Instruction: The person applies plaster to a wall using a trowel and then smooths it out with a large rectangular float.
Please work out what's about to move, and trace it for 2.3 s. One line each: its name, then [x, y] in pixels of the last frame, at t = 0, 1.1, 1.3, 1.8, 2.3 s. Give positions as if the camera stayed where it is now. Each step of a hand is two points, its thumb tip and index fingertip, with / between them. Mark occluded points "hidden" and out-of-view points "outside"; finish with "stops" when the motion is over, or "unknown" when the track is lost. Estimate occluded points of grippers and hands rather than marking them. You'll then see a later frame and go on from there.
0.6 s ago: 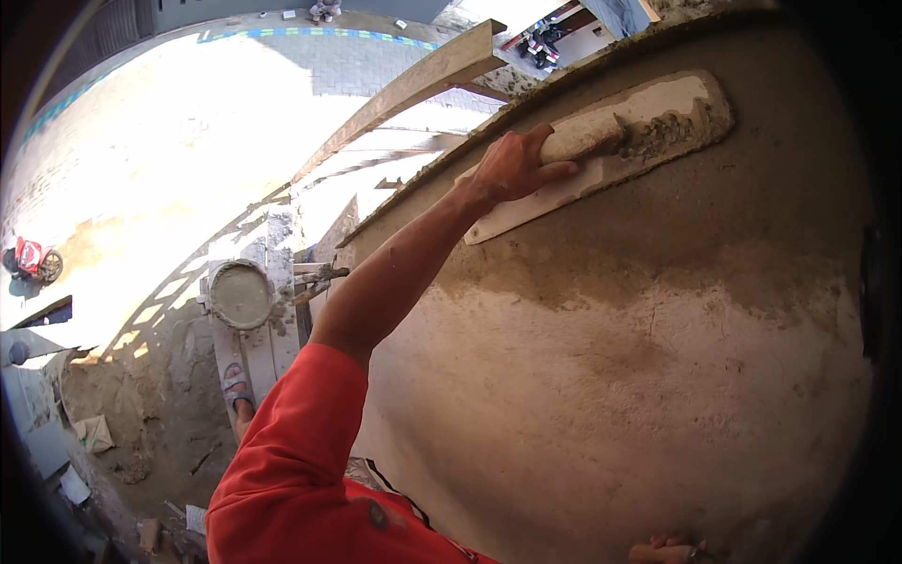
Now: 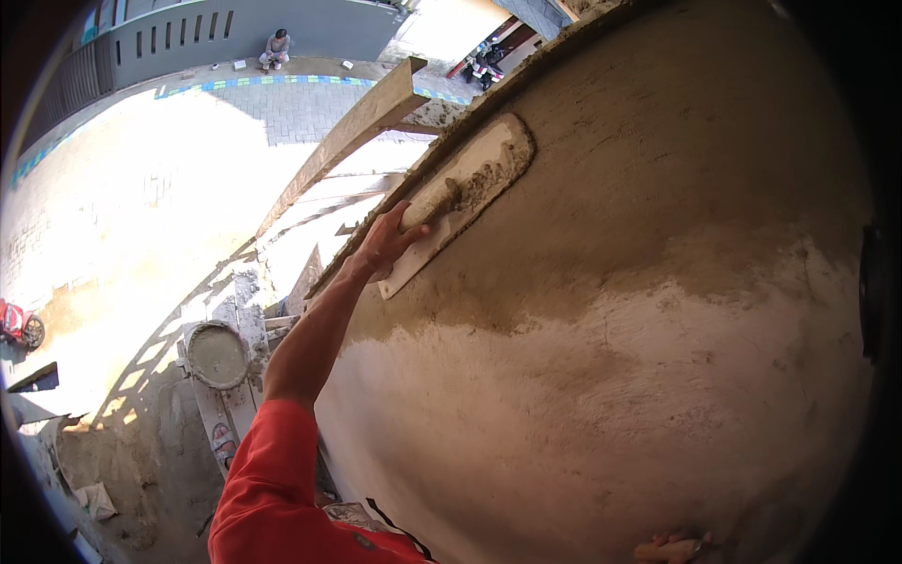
large rectangular plastering float: [454, 200] [410, 377] [405, 387] [470, 418] [442, 442]
left hand: [429, 229]/[415, 209] [407, 374]/[406, 385] [395, 369]/[398, 385] [471, 438]/[455, 438] [440, 439]/[438, 452]
right hand: [683, 555]/[709, 529] [696, 547]/[726, 521] [700, 546]/[725, 520] [711, 549]/[682, 545] [711, 544]/[697, 529]

